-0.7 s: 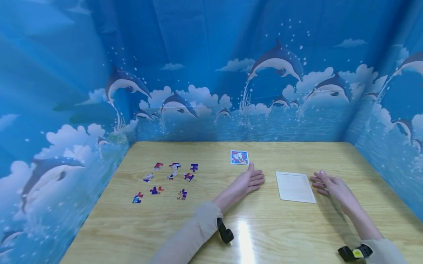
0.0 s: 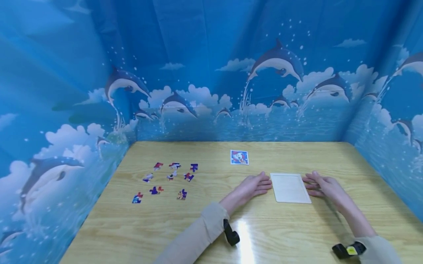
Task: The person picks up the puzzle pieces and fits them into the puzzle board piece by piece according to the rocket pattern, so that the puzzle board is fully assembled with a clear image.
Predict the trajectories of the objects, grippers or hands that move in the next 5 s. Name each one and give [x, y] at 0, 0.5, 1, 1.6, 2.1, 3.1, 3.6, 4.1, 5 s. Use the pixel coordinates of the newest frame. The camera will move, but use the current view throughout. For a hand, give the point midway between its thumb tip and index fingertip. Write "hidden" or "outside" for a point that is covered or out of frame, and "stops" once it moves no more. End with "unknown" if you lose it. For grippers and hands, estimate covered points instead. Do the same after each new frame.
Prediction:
white square puzzle board: [290, 188] [283, 186] [272, 184] [262, 183] [253, 183] [238, 183] stops
left hand: [267, 176] [261, 175] [252, 173] [240, 172] [232, 171] [216, 172] [209, 166] [182, 153] [157, 163]
right hand: [310, 174] [302, 173] [291, 171] [280, 171] [271, 171] [256, 171] [254, 169] [250, 175] [248, 182]

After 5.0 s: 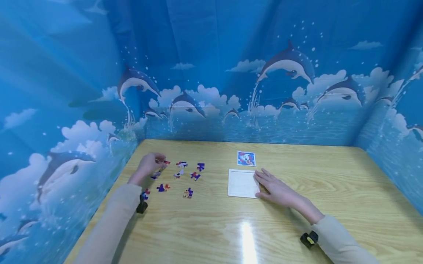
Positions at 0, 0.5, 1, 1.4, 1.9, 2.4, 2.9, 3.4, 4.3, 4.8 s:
red corner puzzle piece: [165, 163] [166, 163] [166, 164] [175, 160] [194, 157] [215, 161] [232, 173] [235, 175] stops
left hand: [164, 161] [165, 163] [164, 162] [172, 158] [191, 155] [213, 159] [231, 170] [234, 173] [230, 161] [207, 148]

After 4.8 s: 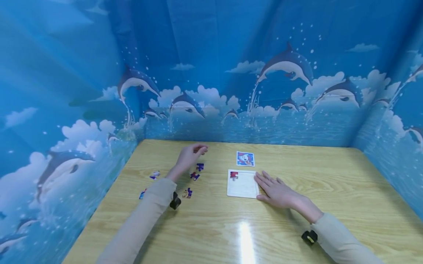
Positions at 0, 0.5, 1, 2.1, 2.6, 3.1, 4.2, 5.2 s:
white and navy puzzle piece: [181, 164] [181, 164] [182, 164] [194, 157] [213, 156] [233, 161] [243, 175] [243, 176]
left hand: [206, 148] [185, 152] [179, 162] [190, 155] [210, 154] [232, 160] [241, 174] [228, 155]

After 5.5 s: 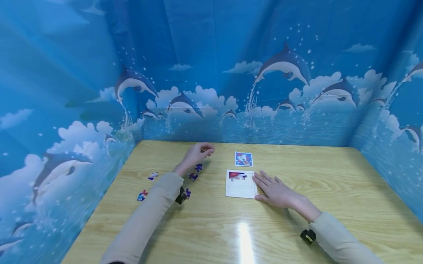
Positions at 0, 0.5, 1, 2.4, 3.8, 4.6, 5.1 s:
dark purple corner puzzle piece: [199, 167] [199, 167] [200, 166] [248, 175] stops
left hand: [213, 150] [199, 165] [199, 164] [248, 171] [248, 174] [212, 151] [174, 156]

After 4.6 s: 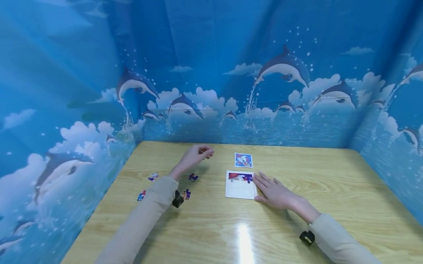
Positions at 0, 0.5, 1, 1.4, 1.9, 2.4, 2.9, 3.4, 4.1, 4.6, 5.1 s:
white puzzle piece with purple tip: [153, 177] [153, 177] [153, 176] [154, 176] [154, 174] [166, 169] [191, 163] [212, 166] [232, 181] stops
left hand: [212, 152] [174, 156] [154, 174] [153, 175] [152, 176] [164, 165] [190, 160] [211, 163] [231, 177] [232, 181] [233, 183]

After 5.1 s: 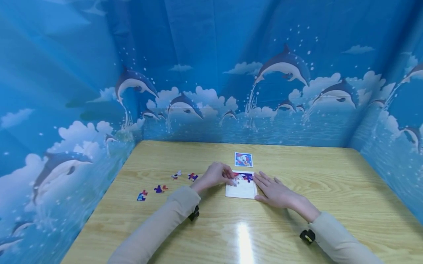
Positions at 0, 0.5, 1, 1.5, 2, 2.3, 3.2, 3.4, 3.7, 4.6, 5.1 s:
white puzzle piece with blue and orange tabs: [176, 175] [176, 175] [176, 175] [176, 175] [177, 175] [177, 175] [191, 167] [199, 166] [212, 165] [239, 181] [241, 183]
left hand: [233, 183] [229, 172] [203, 152] [179, 164] [176, 173] [176, 174] [191, 162] [198, 160] [211, 160] [238, 175] [240, 177]

